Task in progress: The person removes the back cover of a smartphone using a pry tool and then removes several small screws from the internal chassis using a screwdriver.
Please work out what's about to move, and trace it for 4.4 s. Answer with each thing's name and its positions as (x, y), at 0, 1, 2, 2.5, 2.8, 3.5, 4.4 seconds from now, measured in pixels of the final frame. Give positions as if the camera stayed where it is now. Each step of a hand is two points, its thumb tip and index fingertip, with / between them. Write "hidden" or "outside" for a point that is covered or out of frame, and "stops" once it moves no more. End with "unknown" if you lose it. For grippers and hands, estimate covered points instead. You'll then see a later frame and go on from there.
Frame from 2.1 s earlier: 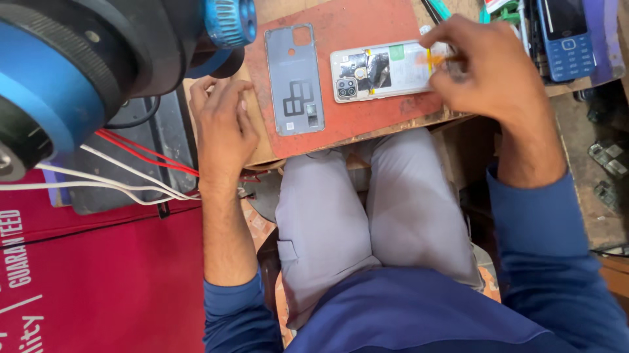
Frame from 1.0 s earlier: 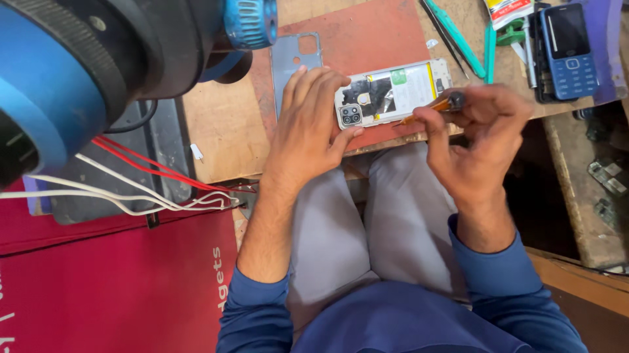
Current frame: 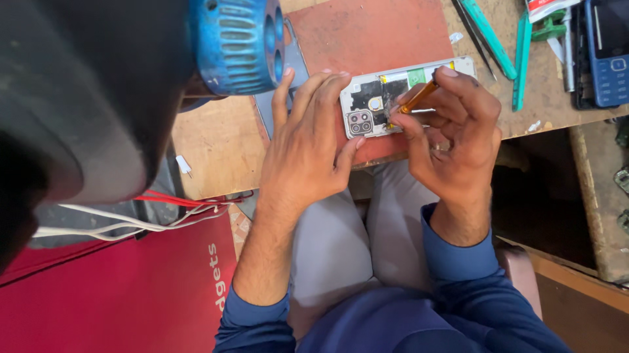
orange precision screwdriver: (418, 97) (414, 93) (397, 127) hidden hidden hidden hidden
left hand: (358, 143)/(344, 76) (359, 140)/(344, 73) (364, 130)/(358, 107) (362, 132)/(361, 112) (348, 164)/(340, 155) (373, 132)/(364, 130) (388, 93)/(381, 90)
right hand: (401, 113)/(450, 77) (394, 108)/(432, 66) (398, 126)/(407, 93) (470, 155)/(467, 156) (475, 176)/(466, 178) (457, 218)/(455, 208) (462, 230)/(462, 214)

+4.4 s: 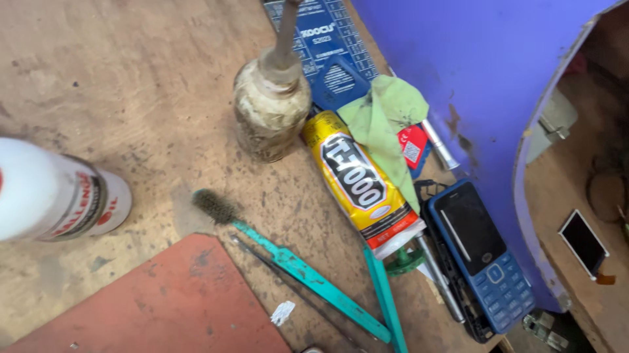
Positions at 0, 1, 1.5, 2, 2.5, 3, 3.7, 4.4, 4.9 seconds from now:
opened white smartphone: outside outside outside outside outside outside outside (245, 338) outside
left hand: (267, 208)/(259, 204) outside outside outside outside outside outside (241, 349)/(212, 350) outside
right hand: outside/(390, 336) outside outside outside outside outside outside outside outside

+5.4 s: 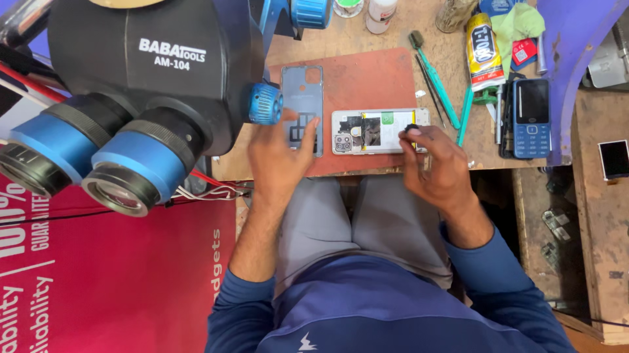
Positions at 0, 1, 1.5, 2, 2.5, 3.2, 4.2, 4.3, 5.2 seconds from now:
orange precision screwdriver: (411, 133) (449, 136) (451, 136) (446, 136) (458, 119) (413, 126) (386, 132) (397, 121) (397, 122)
opened white smartphone: (380, 131) (378, 131) (381, 133) (393, 132) (400, 131) (404, 131) stops
grey-blue phone back cover: (302, 108) (302, 108) (302, 108) (319, 108) (340, 86) stops
left hand: (310, 127)/(289, 114) (351, 168)/(335, 117) (305, 126)/(262, 108) (307, 136)/(277, 112) (371, 171)/(351, 113) (376, 164)/(358, 106) (376, 163)/(358, 109) stops
right hand: (403, 140)/(417, 132) (445, 135)/(482, 125) (432, 144)/(451, 121) (420, 145)/(446, 126) (460, 128)/(460, 118) (402, 134)/(434, 121) (388, 146)/(391, 125) (388, 132)/(407, 105) (385, 131)/(410, 101)

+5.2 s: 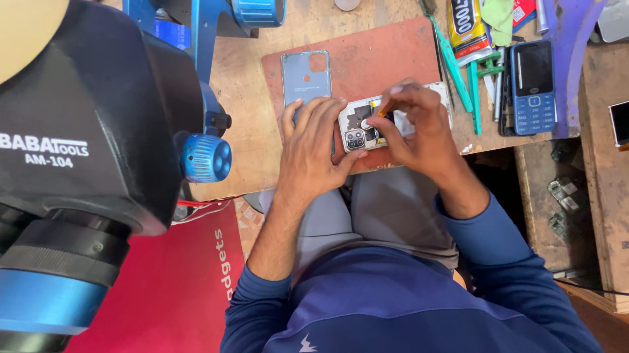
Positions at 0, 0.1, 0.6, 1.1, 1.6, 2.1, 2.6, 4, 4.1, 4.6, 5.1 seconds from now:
orange precision screwdriver: (382, 109) (376, 120) (385, 109) (403, 95) (393, 101) (374, 116) (383, 101) (406, 83) (408, 80) (381, 90) (378, 82)
left hand: (366, 154)/(341, 102) (365, 154)/(341, 103) (366, 154)/(344, 105) (371, 130)/(364, 117) (305, 121)/(306, 113) (320, 131)/(315, 104) (368, 154)/(354, 119) (364, 120)/(361, 113) (344, 119)/(342, 114) (315, 123)/(317, 108) (305, 127)/(307, 107)
right hand: (371, 118)/(394, 85) (379, 131)/(386, 116) (377, 120)/(399, 92) (390, 109)/(429, 75) (381, 115)/(411, 87) (375, 122)/(379, 110) (376, 110)/(393, 81) (390, 97)/(437, 61) (391, 93)/(436, 63) (379, 95)/(394, 74) (366, 90)/(385, 60)

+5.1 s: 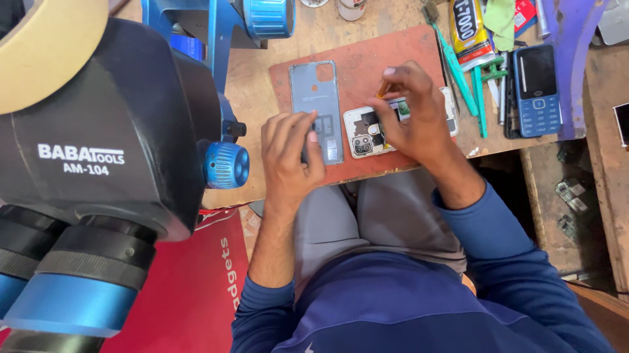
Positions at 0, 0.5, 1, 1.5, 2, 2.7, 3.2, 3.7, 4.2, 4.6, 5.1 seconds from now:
orange precision screwdriver: (382, 89) (386, 84) (391, 90) (423, 75) (383, 93) (355, 113) (356, 107) (357, 109) (359, 107) (373, 94) (367, 90)
left hand: (311, 134)/(313, 115) (373, 147)/(366, 119) (371, 134)/(366, 114) (369, 115)/(368, 112) (324, 114)/(313, 113) (317, 130)/(313, 124) (300, 138)/(303, 122) (346, 155)/(343, 132) (347, 155)/(344, 133) (352, 131)/(347, 117) (319, 128)/(317, 122)
right hand: (371, 97)/(389, 67) (376, 98)/(398, 68) (389, 99)/(405, 70) (409, 86)/(452, 54) (372, 109)/(405, 78) (356, 124)/(362, 106) (343, 116)/(357, 91) (349, 117)/(364, 92) (349, 120)/(368, 85) (369, 106)/(391, 66) (365, 103)/(384, 68)

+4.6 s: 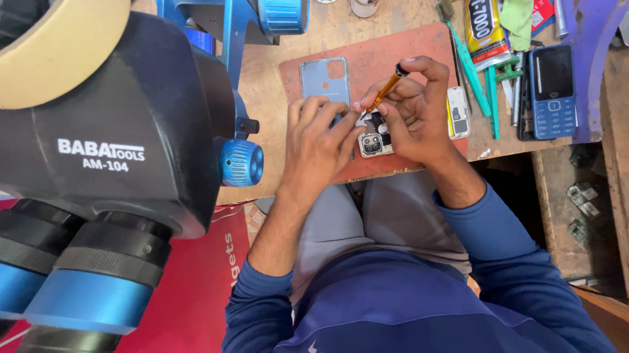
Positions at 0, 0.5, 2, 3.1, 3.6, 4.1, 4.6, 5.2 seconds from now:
orange precision screwdriver: (383, 92) (377, 88) (371, 113) (387, 75) (379, 82) (371, 92) (383, 86) (393, 82)
left hand: (361, 130)/(356, 115) (327, 126)/(326, 120) (370, 156)/(337, 109) (351, 127)/(355, 114) (338, 127)/(353, 112) (335, 129)/(352, 112) (354, 123)/(355, 113) (344, 117)/(339, 113)
right hand: (378, 105)/(403, 65) (374, 101)/(395, 66) (373, 118)/(371, 87) (377, 100)/(415, 51) (371, 103)/(400, 63) (367, 108)/(387, 77) (372, 101)/(399, 69) (380, 101)/(413, 60)

